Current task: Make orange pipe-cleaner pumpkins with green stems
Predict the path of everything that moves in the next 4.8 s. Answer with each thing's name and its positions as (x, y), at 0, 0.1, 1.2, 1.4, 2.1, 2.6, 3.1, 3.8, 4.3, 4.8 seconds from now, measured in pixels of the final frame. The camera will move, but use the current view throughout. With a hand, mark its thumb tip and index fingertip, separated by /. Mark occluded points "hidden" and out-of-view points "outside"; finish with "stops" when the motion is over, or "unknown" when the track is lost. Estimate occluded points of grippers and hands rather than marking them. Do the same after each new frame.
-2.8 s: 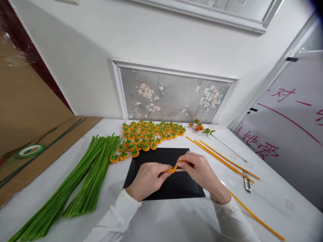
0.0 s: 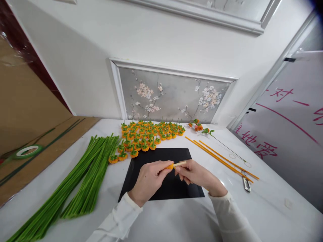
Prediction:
orange pipe cleaner: (171, 167) (172, 167) (177, 172) (176, 171) (172, 169) (174, 172) (172, 172) (167, 169) stops
thin wooden stick: (168, 167) (165, 165) (169, 174) (169, 173) (165, 167) (167, 174) (166, 173) (163, 170) stops
left hand: (169, 168)/(175, 163) (166, 165)/(173, 162) (172, 176)/(175, 177) (170, 173)/(175, 175) (168, 167)/(173, 168) (170, 173)/(174, 176) (171, 173)/(178, 168) (167, 171)/(170, 162) (167, 172)/(171, 176) (171, 174)/(173, 171)
right hand: (176, 170)/(177, 177) (176, 174)/(177, 183) (179, 160)/(181, 166) (179, 160)/(183, 167) (177, 173)/(182, 181) (178, 163)/(179, 169) (180, 170)/(184, 180) (171, 171)/(173, 178) (174, 171)/(170, 176) (173, 171)/(169, 167)

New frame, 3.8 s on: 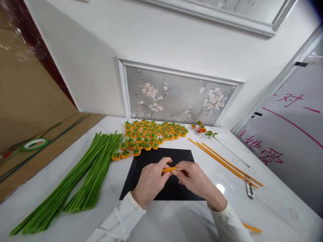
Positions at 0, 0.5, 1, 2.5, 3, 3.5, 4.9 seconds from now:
orange pipe cleaner: (170, 169) (171, 171) (170, 171) (176, 175) (173, 171) (173, 170) (176, 168)
left hand: (169, 171)/(173, 162) (170, 172)/(173, 176) (174, 174)/(175, 171) (174, 177)/(175, 177) (173, 172)/(178, 170) (170, 168)/(176, 168) (173, 170)/(177, 166)
right hand: (174, 171)/(175, 178) (177, 171)/(173, 176) (176, 171)/(172, 167) (179, 166)/(178, 170) (179, 172)/(178, 178) (179, 172)/(180, 182) (180, 173)/(186, 184)

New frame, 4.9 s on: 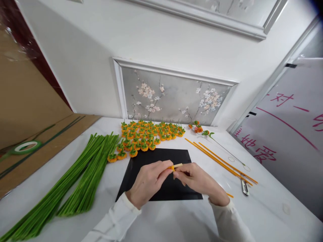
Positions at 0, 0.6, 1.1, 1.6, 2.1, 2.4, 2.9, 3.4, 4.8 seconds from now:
orange pipe cleaner: (173, 168) (171, 168) (171, 167) (172, 171) (173, 172) (172, 167) (173, 172) (175, 176) (169, 169)
thin wooden stick: (164, 169) (163, 168) (162, 165) (159, 171) (162, 173) (162, 168) (158, 172) (162, 175) (161, 170)
left hand: (169, 170)/(174, 167) (169, 168)/(173, 167) (167, 167)/(171, 161) (170, 170)/(172, 170) (169, 172)/(173, 176) (170, 168)/(174, 168) (169, 170)/(174, 170) (173, 177)/(177, 178) (168, 172)/(169, 172)
right hand: (176, 173)/(182, 184) (176, 173)/(184, 185) (177, 174)/(182, 183) (177, 167)/(176, 172) (178, 169)/(180, 179) (179, 171)/(182, 182) (178, 175)/(181, 184) (177, 165)/(180, 168) (176, 168)/(175, 174)

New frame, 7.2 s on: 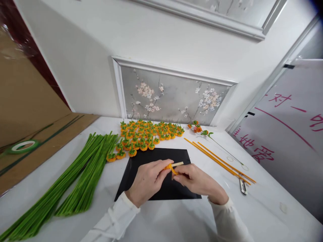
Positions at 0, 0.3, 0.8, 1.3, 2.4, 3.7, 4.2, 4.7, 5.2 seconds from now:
orange pipe cleaner: (171, 168) (171, 168) (171, 169) (173, 175) (169, 167) (170, 163) (166, 159) (170, 166) (171, 170)
thin wooden stick: (163, 167) (163, 166) (162, 171) (165, 175) (160, 165) (159, 163) (157, 161) (160, 169) (163, 173)
left hand: (167, 169)/(173, 162) (167, 167)/(172, 160) (172, 173)/(171, 170) (174, 178)/(171, 178) (166, 165)/(168, 162) (166, 160)/(165, 172) (163, 156)/(166, 158) (169, 168)/(170, 170) (171, 172)/(171, 176)
right hand: (176, 177)/(182, 185) (177, 177)/(182, 186) (175, 169)/(177, 169) (176, 168)/(180, 174) (176, 170)/(176, 175) (182, 158)/(179, 148) (177, 162)/(173, 164) (177, 163)/(174, 164) (177, 165)/(173, 169)

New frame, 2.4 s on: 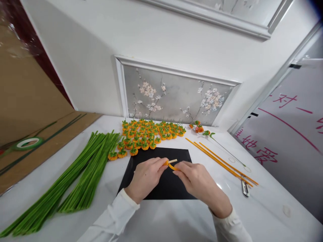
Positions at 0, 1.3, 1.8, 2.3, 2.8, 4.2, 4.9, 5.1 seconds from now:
orange pipe cleaner: (170, 166) (171, 163) (167, 158) (171, 166) (172, 170) (175, 170) (168, 162) (167, 155)
thin wooden stick: (160, 165) (160, 162) (158, 160) (161, 169) (164, 172) (163, 171) (161, 166) (159, 161)
left hand: (167, 164)/(169, 162) (167, 159)/(166, 171) (165, 156)/(167, 158) (170, 167)/(171, 170) (172, 171)/(172, 176) (172, 172)/(175, 173) (170, 165)/(172, 156) (167, 159)/(170, 152)
right hand: (177, 170)/(176, 174) (183, 158)/(180, 148) (178, 162)/(174, 163) (178, 162)/(175, 164) (178, 165)/(173, 168) (179, 164)/(179, 167) (179, 155)/(182, 162) (177, 158)/(175, 161)

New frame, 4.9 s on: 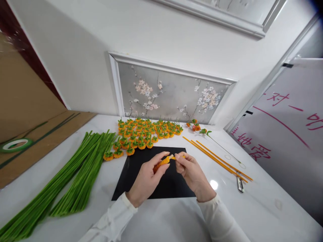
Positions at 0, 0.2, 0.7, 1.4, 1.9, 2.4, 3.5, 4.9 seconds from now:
orange pipe cleaner: (165, 161) (164, 155) (165, 159) (167, 168) (165, 170) (165, 164) (169, 173) (165, 166)
thin wooden stick: (158, 166) (156, 161) (156, 163) (159, 173) (161, 173) (157, 168) (158, 175) (154, 170)
left hand: (167, 164)/(169, 155) (164, 158)/(167, 151) (164, 160)/(167, 156) (167, 171)/(171, 155) (166, 175)/(166, 148) (167, 167)/(170, 155) (172, 174)/(176, 175) (165, 166)/(172, 165)
right hand: (176, 154)/(179, 162) (173, 157)/(172, 160) (172, 164)/(171, 167) (172, 166)/(169, 170) (167, 172)/(164, 169) (173, 167)/(167, 170) (173, 159)/(176, 166) (171, 164)/(170, 165)

